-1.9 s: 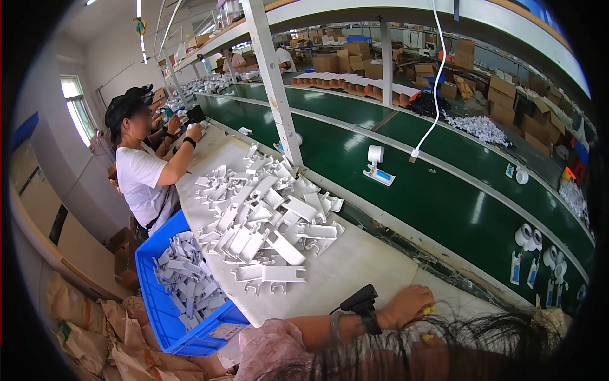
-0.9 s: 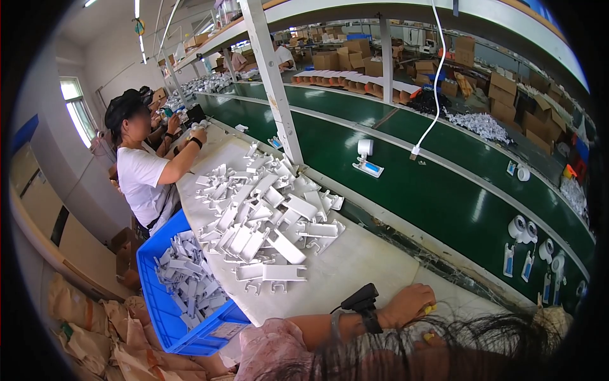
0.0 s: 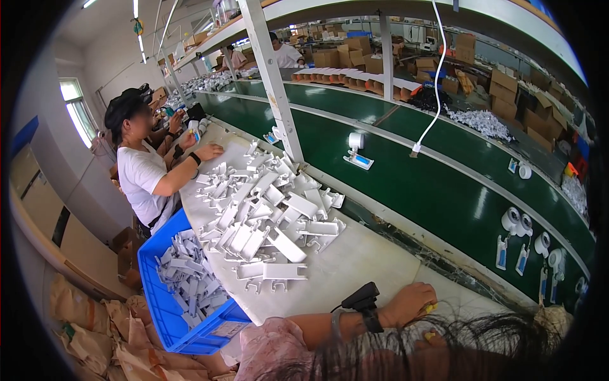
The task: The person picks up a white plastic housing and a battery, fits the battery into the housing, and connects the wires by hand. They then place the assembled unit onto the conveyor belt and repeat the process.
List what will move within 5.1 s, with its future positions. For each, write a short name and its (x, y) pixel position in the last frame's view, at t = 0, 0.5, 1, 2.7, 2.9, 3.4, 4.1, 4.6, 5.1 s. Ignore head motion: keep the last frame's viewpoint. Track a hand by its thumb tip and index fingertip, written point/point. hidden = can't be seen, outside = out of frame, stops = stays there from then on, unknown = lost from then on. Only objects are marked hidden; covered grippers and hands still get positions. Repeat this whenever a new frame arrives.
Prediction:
white fan housing with blue battery: (524, 239) (524, 239) (524, 239) (524, 239) (524, 239) (524, 239) (488, 202) (478, 290) (511, 338)
left hand: (425, 309)/(431, 304) (425, 309)/(431, 305) (425, 308)/(431, 305) (425, 312)/(434, 306) (415, 309)/(426, 303) (420, 307)/(428, 302) (427, 307)/(434, 299) (426, 300)/(434, 269) (422, 312)/(431, 296)
right hand: (416, 360)/(423, 340) (415, 360)/(423, 340) (416, 360)/(424, 340) (413, 360)/(421, 340) (404, 358)/(411, 341) (415, 352)/(420, 337) (459, 213)/(460, 205) (442, 302)/(448, 297) (427, 338)/(430, 332)

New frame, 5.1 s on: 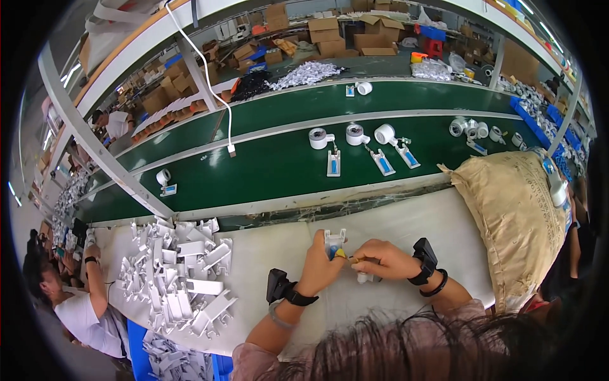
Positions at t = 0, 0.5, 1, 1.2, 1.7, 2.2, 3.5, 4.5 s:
left hand: (340, 254)/(335, 238) (346, 262)/(343, 237) (343, 251)/(348, 240) (344, 257)/(348, 240) (353, 261)/(357, 247) (353, 266)/(357, 251) (354, 259)/(358, 250) (323, 229)/(331, 230)
right hand: (358, 269)/(356, 264) (362, 281)/(364, 275) (363, 255)/(368, 254) (363, 257)/(364, 254) (365, 258)/(364, 254) (365, 259)/(365, 256) (365, 260)/(365, 257) (368, 239)/(367, 234)

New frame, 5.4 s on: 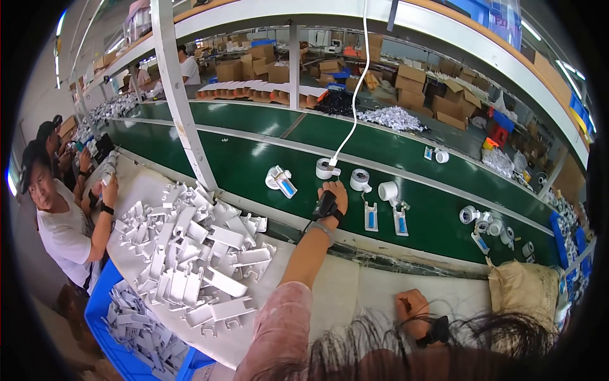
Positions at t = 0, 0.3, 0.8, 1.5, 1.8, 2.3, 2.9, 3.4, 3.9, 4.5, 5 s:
white fan housing with blue battery: (326, 174) (331, 190) (333, 302) (372, 318) (367, 303) (376, 303) (380, 306) (381, 307) (382, 306) (333, 245) (283, 168)
left hand: (342, 193)/(333, 187) (341, 210)/(331, 200) (336, 315)/(348, 298) (339, 310)/(350, 294) (359, 295)/(364, 284) (362, 309)/(372, 290) (366, 316)/(373, 301) (371, 318)/(377, 299) (366, 316)/(373, 300) (312, 223)/(319, 226) (299, 189)/(290, 179)
right hand: (400, 300)/(399, 298) (396, 303)/(395, 301) (353, 309)/(350, 291) (370, 326)/(371, 319) (384, 306)/(386, 303) (380, 312)/(381, 310) (380, 312)/(381, 309) (381, 312)/(382, 310) (379, 313)/(380, 310) (380, 302)/(384, 292) (378, 300)/(379, 295)

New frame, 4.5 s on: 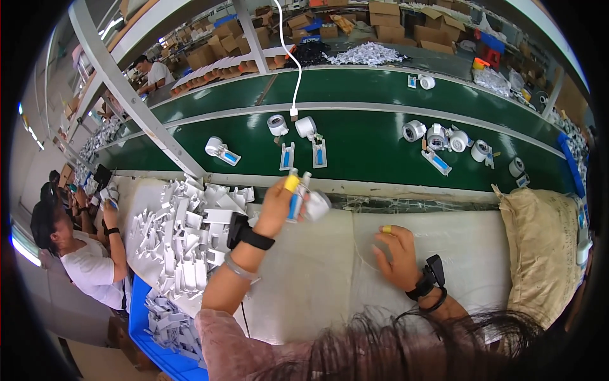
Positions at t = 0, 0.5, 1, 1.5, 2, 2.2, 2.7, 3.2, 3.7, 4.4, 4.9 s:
white fan housing with blue battery: (304, 200) (252, 136) (245, 139) (245, 139) (232, 142) (239, 141) (324, 207) stops
white fan housing with blue battery: (283, 139) (283, 139) (276, 135) (369, 258) (365, 253) (369, 249) (374, 258) (384, 266) (372, 244) (378, 245) (380, 245)
left hand: (290, 181)/(299, 183) (279, 150)/(268, 142) (296, 159)/(289, 150) (336, 275)/(360, 264) (259, 150)/(260, 150) (260, 152)/(260, 150) (320, 271)/(331, 248) (376, 271)/(378, 258) (373, 250)/(370, 230) (374, 257)/(381, 237) (377, 256)/(382, 234)
right hand: (378, 250)/(379, 238) (379, 247)/(378, 241) (377, 249)/(375, 243) (371, 266)/(365, 256) (367, 267)/(361, 267) (367, 266)/(362, 266) (378, 261)/(369, 255) (387, 257)/(385, 251) (393, 252)/(393, 248) stops

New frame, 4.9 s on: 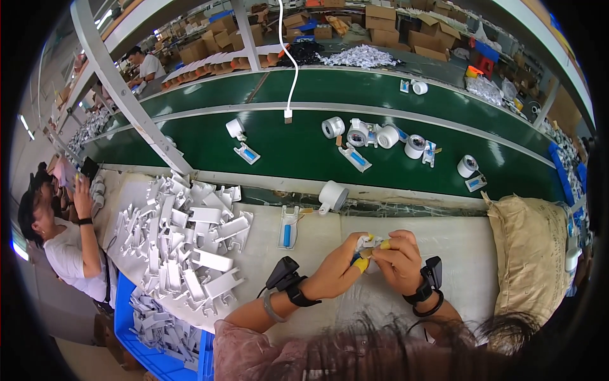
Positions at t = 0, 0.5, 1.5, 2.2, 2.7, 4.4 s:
white fan housing with blue battery: (367, 250) (369, 250) (374, 249) (227, 113) stops
white fan housing with blue battery: (241, 140) (241, 140) (241, 140) (216, 133) (216, 138) (365, 248)
left hand: (364, 260)/(369, 238) (361, 265)/(367, 243) (353, 249)/(360, 239) (223, 141)/(215, 141) (225, 150)/(219, 145) (356, 236)/(362, 231)
right hand: (375, 256)/(377, 253) (373, 258)/(376, 254) (370, 260)/(371, 254) (374, 246)/(374, 239) (371, 249)/(370, 242) (380, 245)/(382, 243)

